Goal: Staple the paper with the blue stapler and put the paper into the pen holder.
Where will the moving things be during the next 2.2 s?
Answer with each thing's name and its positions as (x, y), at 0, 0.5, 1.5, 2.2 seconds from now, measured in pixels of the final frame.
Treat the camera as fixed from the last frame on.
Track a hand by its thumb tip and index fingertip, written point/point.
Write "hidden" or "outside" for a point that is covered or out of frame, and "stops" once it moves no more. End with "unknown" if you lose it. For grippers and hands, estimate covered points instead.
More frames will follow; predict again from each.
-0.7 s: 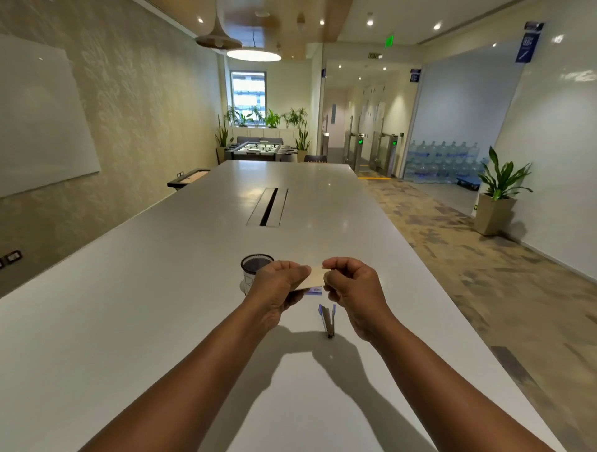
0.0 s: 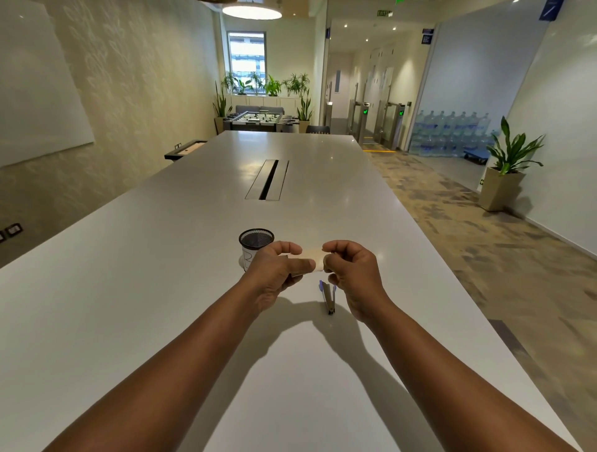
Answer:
small beige paper: (312, 258) (312, 254) (295, 255) (256, 235)
left hand: (312, 261)/(300, 251) (313, 261)/(302, 246) (279, 283)/(280, 273) (281, 285)/(275, 281)
right hand: (328, 264)/(323, 252) (328, 259)/(324, 247) (316, 254)/(305, 249) (266, 234)/(258, 232)

